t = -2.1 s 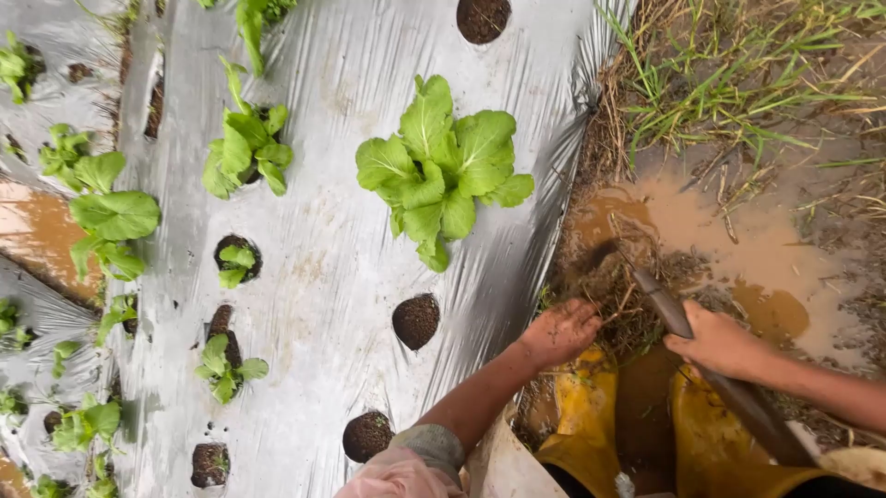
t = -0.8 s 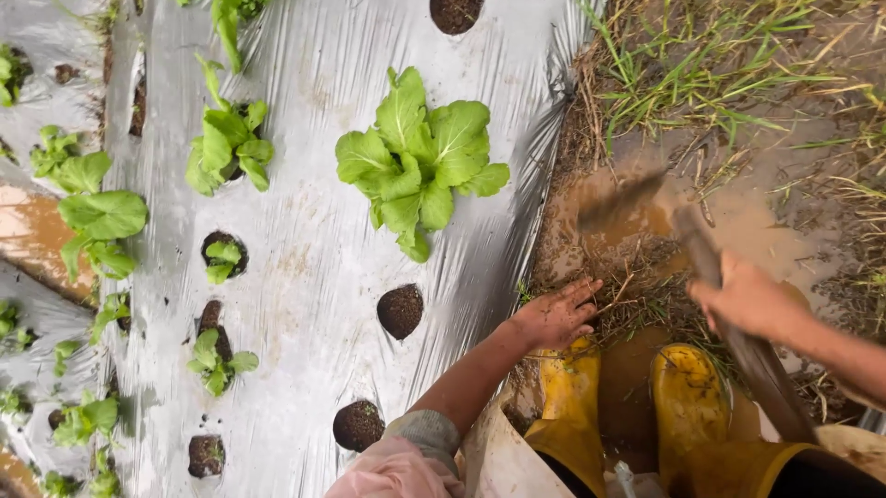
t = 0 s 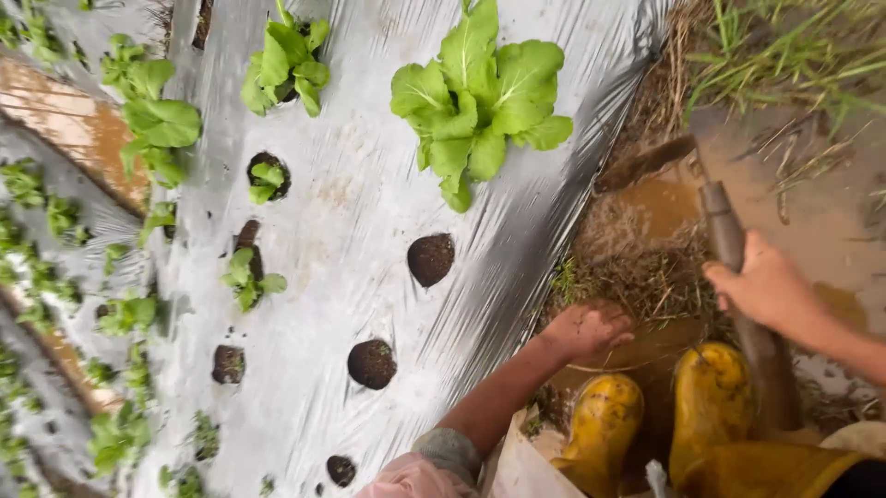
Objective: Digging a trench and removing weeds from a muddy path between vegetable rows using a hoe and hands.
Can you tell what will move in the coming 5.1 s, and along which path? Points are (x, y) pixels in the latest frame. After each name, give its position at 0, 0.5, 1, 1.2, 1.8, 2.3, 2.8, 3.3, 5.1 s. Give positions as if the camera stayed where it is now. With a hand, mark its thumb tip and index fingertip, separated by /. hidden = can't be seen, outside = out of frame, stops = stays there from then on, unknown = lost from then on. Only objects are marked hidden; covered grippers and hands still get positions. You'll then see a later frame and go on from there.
short hoe with wooden handle: (725, 235) (690, 258) (674, 292) (685, 282) (662, 303) (663, 283) (655, 300) (675, 312) (741, 292)
clump of muddy uprooted weeds: (644, 277) (644, 277) (644, 277) (644, 277) (644, 277) (644, 277) (644, 277) (648, 283) (689, 309)
left hand: (629, 336)/(625, 321) (604, 338)/(611, 320) (588, 318)/(595, 301) (567, 282)/(555, 275) (558, 319)/(567, 296) (568, 333)/(575, 329) (579, 344)/(586, 338) (593, 336)/(607, 325) (633, 304)/(677, 310)
right hand: (710, 278)/(722, 270) (684, 310)/(689, 285) (675, 322)/(688, 310) (677, 322)/(687, 301) (664, 335)/(673, 318) (667, 325)/(675, 305) (668, 333)/(672, 313) (684, 348)/(683, 317) (738, 325)/(747, 305)

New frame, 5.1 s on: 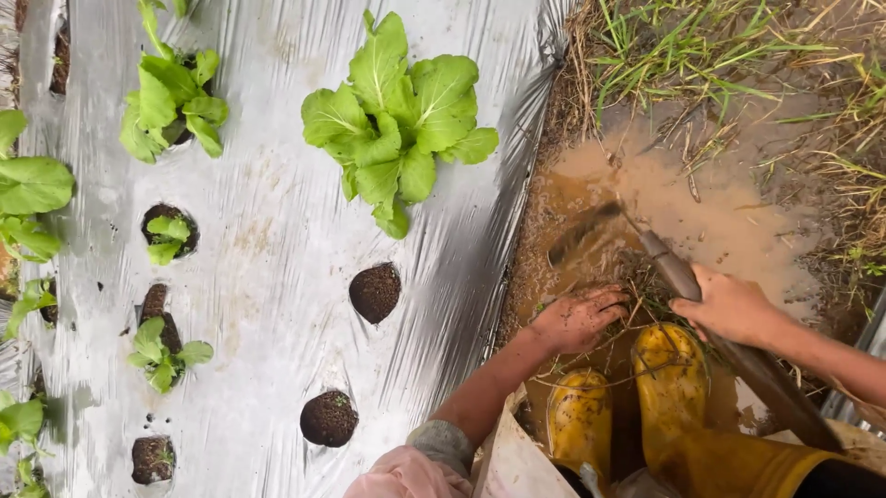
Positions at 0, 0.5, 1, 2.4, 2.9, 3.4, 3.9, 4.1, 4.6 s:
short hoe with wooden handle: (677, 274) (718, 285) (714, 288) (746, 346) (800, 343) (769, 387) outside (790, 358) (827, 318)
clump of muddy uprooted weeds: (630, 295) (648, 301) (652, 297) (680, 323) (708, 338) (680, 346) (690, 357) (670, 352) (668, 353)
left hand: (580, 299)/(620, 298) (598, 288)/(628, 285) (593, 290)/(626, 288) (644, 321)/(682, 288) (642, 340)/(682, 308) (603, 334)/(644, 319) (616, 310)/(645, 313) (610, 285)/(637, 295) (605, 278)/(631, 275)
right hand: (681, 305)/(684, 285) (722, 318)/(722, 301) (718, 321)/(723, 307) (744, 382)/(745, 356) (779, 371)/(783, 358) (760, 422)/(761, 409) (841, 356)/(857, 361) (778, 389)/(784, 386) (804, 356)/(814, 347)

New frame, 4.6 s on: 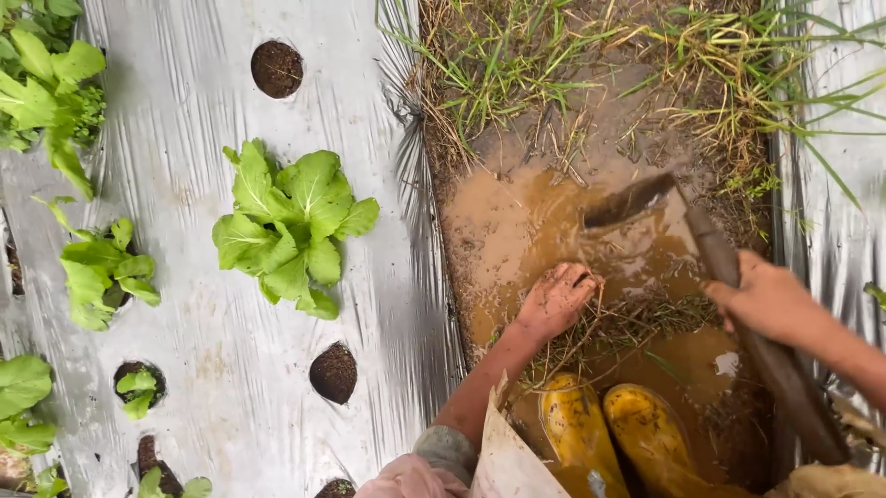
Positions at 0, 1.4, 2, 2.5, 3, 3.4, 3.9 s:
short hoe with wooden handle: (714, 249) (727, 244) (732, 264) (787, 309) (873, 312) (813, 341) (704, 303)
clump of muddy uprooted weeds: (619, 325) (613, 317) (615, 319) (604, 323) (571, 328) (571, 328) (498, 386)
left hand: (550, 272)/(573, 260) (547, 271)/(584, 267) (570, 275)/(586, 267) (642, 301)/(667, 285) (711, 320)/(762, 307) (620, 293)/(650, 300) (548, 353)/(552, 341)
right hand: (708, 292)/(717, 279) (717, 275)/(732, 266) (728, 303)/(734, 295) (765, 339)/(784, 344) (837, 342)/(863, 353) (787, 367)/(828, 352) (684, 330)/(700, 329)

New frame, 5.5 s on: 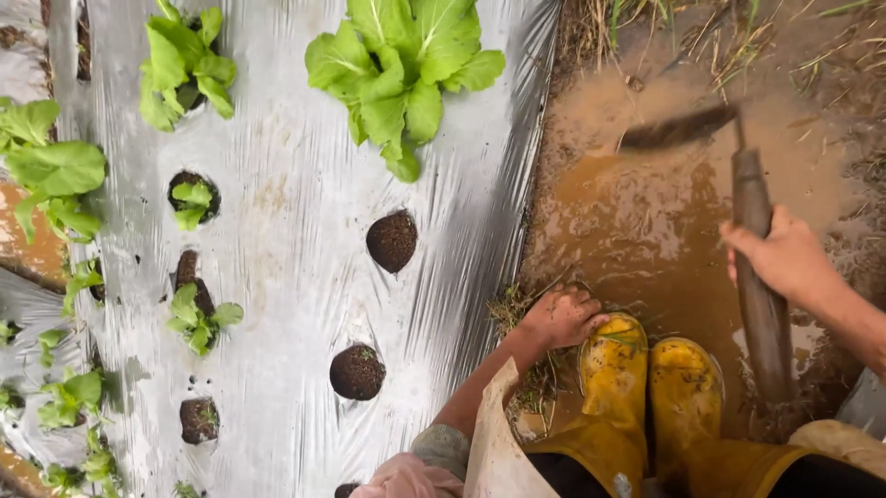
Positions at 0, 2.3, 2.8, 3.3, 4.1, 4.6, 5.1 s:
short hoe with wooden handle: (750, 202) (775, 173) (797, 156) (758, 212) (734, 172) (696, 126) (654, 187)
clump of muddy uprooted weeds: (533, 346) (555, 341) stops
left hand: (605, 320)/(596, 308) (601, 201)/(633, 187) (598, 209)/(634, 194) (616, 218)/(664, 196) (569, 259)/(596, 258) (572, 252)/(592, 245) (585, 248)/(595, 242)
right hand: (724, 231)/(738, 232) (751, 205)/(760, 206) (762, 191)/(771, 189) (735, 239)/(753, 246) (704, 202)/(727, 207) (665, 171)/(684, 166) (644, 213)/(661, 205)

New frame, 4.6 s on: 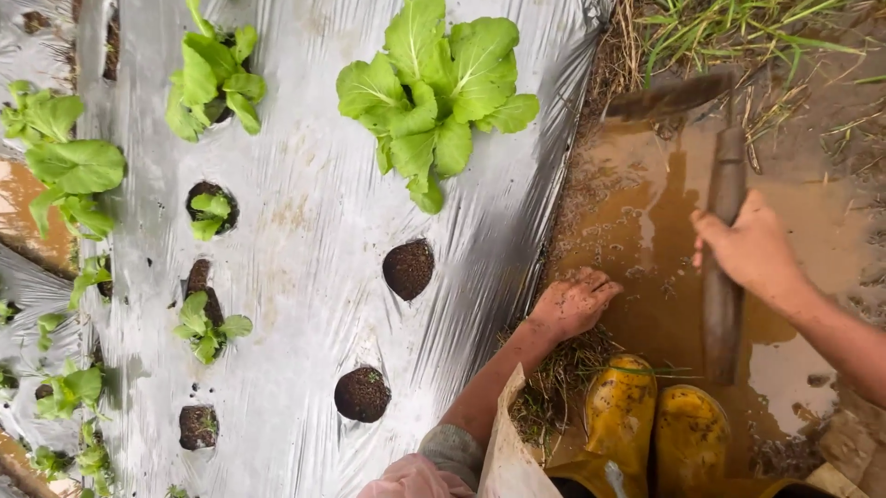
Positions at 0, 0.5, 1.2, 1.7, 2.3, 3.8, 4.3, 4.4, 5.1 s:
short hoe with wooden handle: (727, 187) (679, 240) (711, 221) (707, 227) (687, 279) outside (868, 370) (833, 363) outside
left hand: (584, 286)/(604, 280) (599, 286)/(610, 281) (586, 300)/(612, 280) (594, 294)/(616, 278) (565, 324)/(580, 304) (694, 336)/(728, 331) (612, 304)/(623, 301) (586, 294)/(616, 309) (679, 298)/(667, 282)
right hand: (692, 227)/(710, 224) (667, 266)/(684, 258) (689, 255)/(704, 250) (692, 270)/(701, 264) (670, 313)/(679, 298) outside (837, 385)/(847, 395) (804, 390)/(817, 389) (858, 360)/(870, 355)

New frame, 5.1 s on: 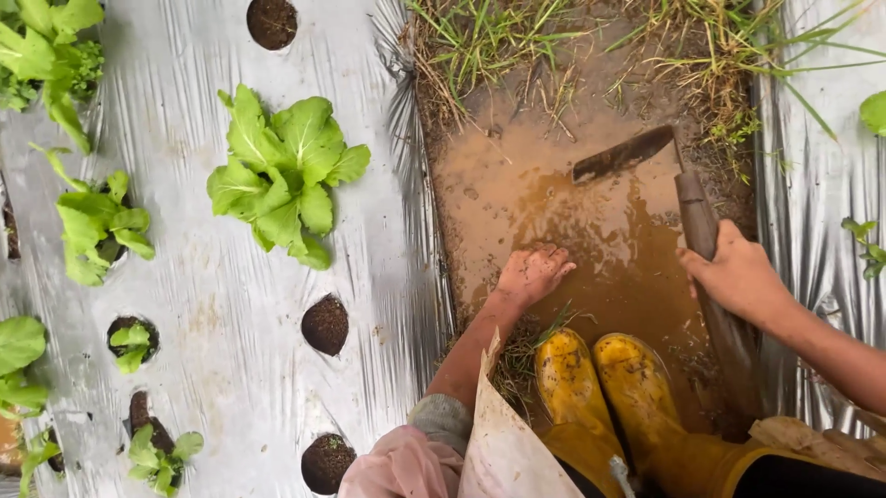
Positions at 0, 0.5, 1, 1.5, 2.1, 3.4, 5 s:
short hoe with wooden handle: (699, 224) (715, 240) (708, 238) (746, 214) (640, 101) (649, 65) (657, 20)
left hand: (573, 264)/(562, 255) (536, 254)/(564, 246) (532, 335)/(527, 326) (515, 268)/(519, 278) (516, 158)/(511, 160) (563, 131)/(547, 143) (552, 72)/(548, 68)
right hand: (679, 260)/(690, 253) (693, 271)/(714, 254) (684, 261)/(705, 281) (722, 238)/(745, 237) (630, 118)/(653, 96) (636, 80)/(640, 93) (647, 45)/(652, 55)

